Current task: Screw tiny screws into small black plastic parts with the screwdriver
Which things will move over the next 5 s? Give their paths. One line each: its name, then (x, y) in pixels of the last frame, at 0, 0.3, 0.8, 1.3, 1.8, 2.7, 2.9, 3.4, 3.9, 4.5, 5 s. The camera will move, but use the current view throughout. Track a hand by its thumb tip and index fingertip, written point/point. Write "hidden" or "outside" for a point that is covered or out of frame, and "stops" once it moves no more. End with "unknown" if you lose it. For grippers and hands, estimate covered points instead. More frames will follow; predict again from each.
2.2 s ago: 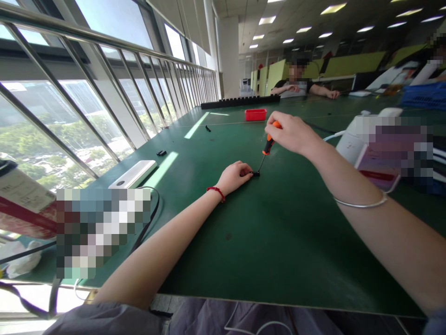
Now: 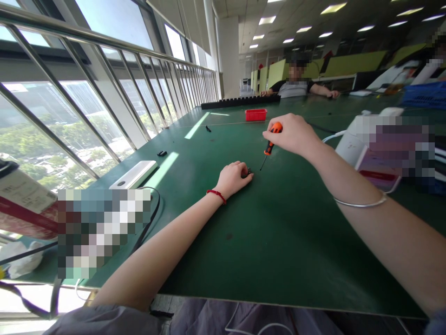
right hand: (265, 136)/(270, 140) (264, 135)/(269, 140) (263, 136)/(267, 141) (262, 139)/(264, 129) (260, 132)/(263, 136) (259, 130)/(265, 135) (261, 134)/(263, 132) (259, 134)/(261, 130) (259, 131)/(265, 137) (260, 136)/(261, 131) (260, 134)/(263, 138)

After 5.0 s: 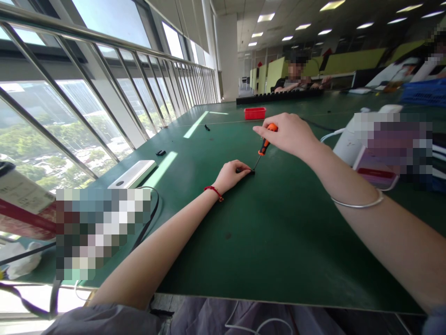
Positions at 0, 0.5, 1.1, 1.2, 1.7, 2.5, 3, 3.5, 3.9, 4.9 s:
orange and black screwdriver: (266, 145) (264, 145) (265, 144) (263, 144) (264, 146) (288, 167) (287, 171) (282, 172) (282, 171) (279, 169)
right hand: (258, 132)/(262, 137) (261, 133)/(260, 130) (259, 133)/(262, 133) (259, 135)/(261, 128) (254, 130)/(263, 133) (281, 162)/(290, 153) (276, 164)/(283, 164) (276, 169)/(282, 163) (275, 170)/(281, 160) (275, 170)/(278, 159)

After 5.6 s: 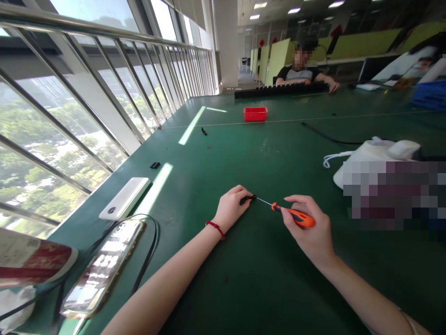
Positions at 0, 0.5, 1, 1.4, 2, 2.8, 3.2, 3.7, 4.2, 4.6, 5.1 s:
orange and black screwdriver: (288, 213) (282, 217) (281, 222) (282, 203) (263, 190) (263, 182) (267, 179) (265, 184) stops
small black plastic part: (249, 198) (248, 196) (248, 196) (249, 193) (252, 193) (254, 192) (254, 190) (195, 168) (169, 181) stops
left hand: (249, 200)/(253, 199) (249, 197)/(253, 197) (247, 197)/(252, 196) (248, 195)/(253, 194) (251, 194)/(253, 193) (251, 197)/(253, 196) (253, 197)/(254, 196) (197, 174)/(197, 172) (165, 178)/(161, 176) (167, 178)/(163, 177) (169, 181)/(166, 180)
right hand: (281, 211)/(283, 203) (277, 212)/(279, 206) (276, 219)/(274, 219) (279, 208)/(274, 202) (261, 200)/(260, 193) (262, 190)/(260, 186) (267, 186)/(264, 182) (266, 192)/(262, 188) stops

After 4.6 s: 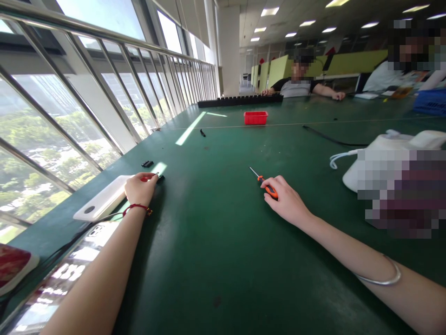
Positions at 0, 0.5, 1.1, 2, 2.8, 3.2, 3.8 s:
orange and black screwdriver: (266, 185) (265, 184) (267, 184) (277, 191) (278, 199) (277, 198) (275, 197)
small black plastic part: (161, 179) (161, 178) (160, 178) (246, 185) stops
left hand: (157, 177)/(154, 176) (160, 179)/(157, 179) (160, 179)/(158, 179) (246, 186)/(249, 185) stops
right hand: (266, 194)/(262, 190) (267, 195)/(262, 190) (267, 194)/(262, 188) (270, 191)/(274, 190) (271, 196)/(271, 201) (270, 196)/(270, 199) (266, 196)/(271, 190)

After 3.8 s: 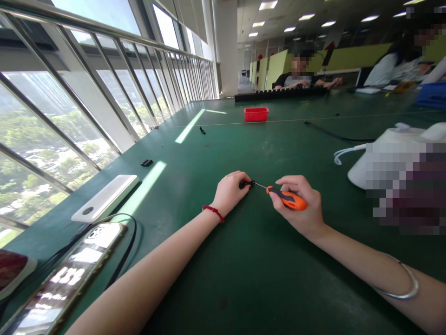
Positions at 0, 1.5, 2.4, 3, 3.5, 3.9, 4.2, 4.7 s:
right hand: (272, 194)/(277, 188) (274, 192)/(286, 172) (276, 190)/(284, 173) (275, 190)/(279, 186) (280, 190)/(282, 183) (279, 189)/(278, 188) (279, 190)/(282, 178) (280, 191)/(285, 176)

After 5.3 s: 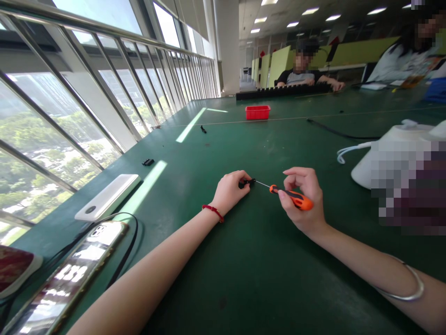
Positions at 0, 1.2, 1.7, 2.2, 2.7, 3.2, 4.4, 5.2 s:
orange and black screwdriver: (284, 195) (282, 195) (283, 193) (284, 189) (284, 185) (284, 183) (285, 193) (287, 190)
right hand: (278, 191)/(282, 180) (273, 192)/(277, 186) (274, 190)/(278, 181) (276, 188)/(283, 178) (277, 187)/(284, 176) (277, 188)/(285, 176) (275, 188)/(281, 181) (277, 186)/(289, 170)

